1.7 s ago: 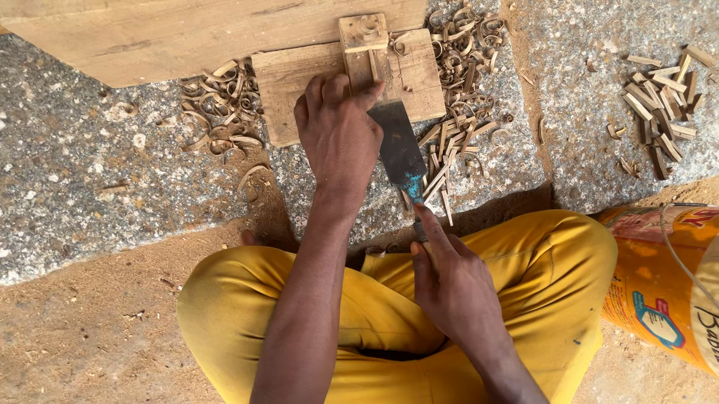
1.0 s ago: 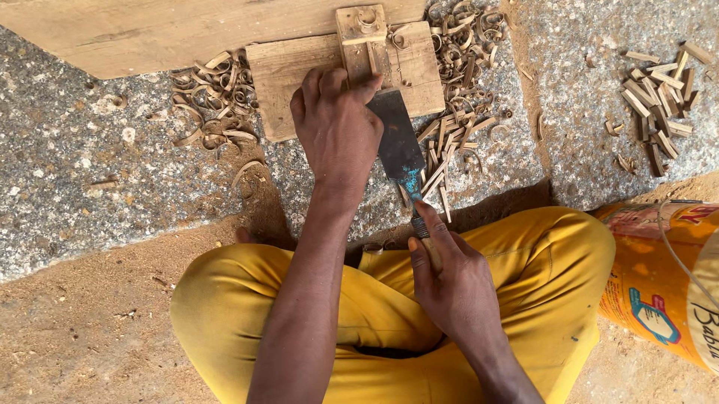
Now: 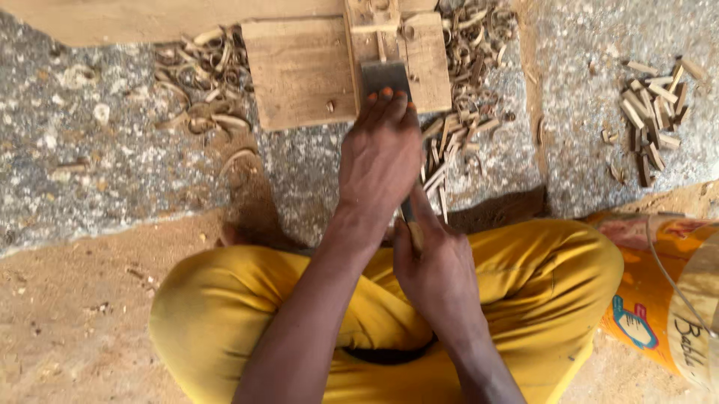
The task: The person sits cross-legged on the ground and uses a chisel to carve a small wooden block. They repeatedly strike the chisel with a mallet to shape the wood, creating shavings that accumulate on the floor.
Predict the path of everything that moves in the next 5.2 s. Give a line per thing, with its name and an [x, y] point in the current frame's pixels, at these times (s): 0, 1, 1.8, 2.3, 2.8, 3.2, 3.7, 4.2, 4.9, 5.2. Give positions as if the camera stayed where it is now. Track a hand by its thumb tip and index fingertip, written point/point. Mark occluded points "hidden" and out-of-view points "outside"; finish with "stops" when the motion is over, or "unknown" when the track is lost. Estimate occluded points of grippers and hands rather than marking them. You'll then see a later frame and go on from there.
wide chisel with wooden handle: [402, 168] [422, 188] [419, 185] [419, 182] [403, 171] [402, 151] [390, 180] [458, 179] [439, 190] [438, 190]
thin wooden peg: [382, 50] [369, 62] [382, 63] [379, 60] [384, 64] [384, 64] [384, 64] [384, 64] [390, 67] [389, 68]
left hand: [395, 122]/[401, 104] [362, 104]/[378, 62] [354, 109]/[378, 65] [353, 107]/[378, 62] [402, 137]/[404, 110] [401, 107]/[405, 79] [393, 157]/[390, 115] [363, 131]/[370, 82] [369, 127]/[389, 71] [367, 126]/[388, 69]
right hand: [401, 226]/[415, 179] [420, 249]/[432, 207] [419, 244]/[428, 202] [419, 241]/[427, 199] [410, 224]/[416, 180] [404, 205]/[411, 160] [393, 213]/[395, 189] [453, 234]/[464, 196] [439, 246]/[446, 205] [438, 247]/[444, 207]

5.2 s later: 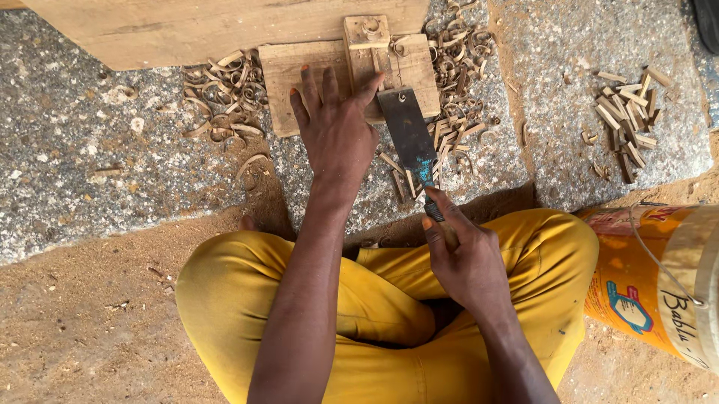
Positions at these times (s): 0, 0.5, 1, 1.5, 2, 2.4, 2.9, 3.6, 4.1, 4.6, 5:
wide chisel with wooden handle: [425, 172] [414, 163] [403, 132] [458, 180] [552, 167] [541, 164] [551, 161] [568, 167] [439, 213] [380, 222] [397, 226]
thin wooden peg: [377, 70] [377, 73] [377, 73] [377, 73] [385, 132] [414, 148] [408, 150] [413, 152] hidden hidden hidden
left hand: [359, 124]/[377, 73] [370, 129]/[388, 83] [366, 131]/[394, 86] [364, 114]/[388, 98] [381, 114]/[382, 96] [416, 144]/[404, 119] [411, 157]/[402, 128] [408, 152]/[412, 135] [496, 215]/[494, 212] [396, 197]/[402, 229] [421, 205]/[413, 241]
right hand: [426, 224]/[431, 188] [416, 214]/[417, 173] [401, 185]/[403, 148] [457, 228]/[463, 199] [551, 218]/[555, 187] [538, 203]/[542, 176] [542, 202]/[551, 176] [544, 214]/[567, 183] [455, 260]/[457, 226] [603, 159]/[597, 173] [593, 119]/[600, 104]

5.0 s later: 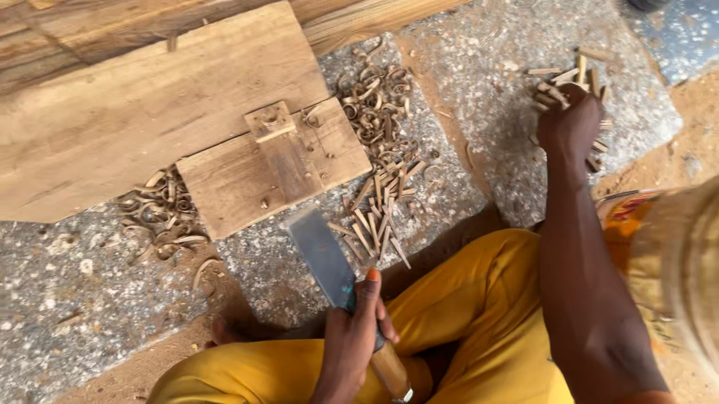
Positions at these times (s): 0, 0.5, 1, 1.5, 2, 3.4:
wide chisel with wooden handle: [353, 303] [360, 302] [364, 301] [365, 301] [374, 298] [304, 297]
short wooden stick: hidden hidden hidden [520, 101] [466, 88] [337, 268]
left hand: [372, 274]/[375, 312] [385, 275]/[385, 305] [393, 279]/[385, 308] [392, 281]/[392, 311] [404, 292]/[399, 316] [309, 275]/[337, 266]
right hand: [562, 104]/[564, 86] [549, 100]/[555, 86] [544, 84]/[541, 85] [525, 106]/[520, 100] [472, 108]/[472, 97] [374, 285]/[365, 260]

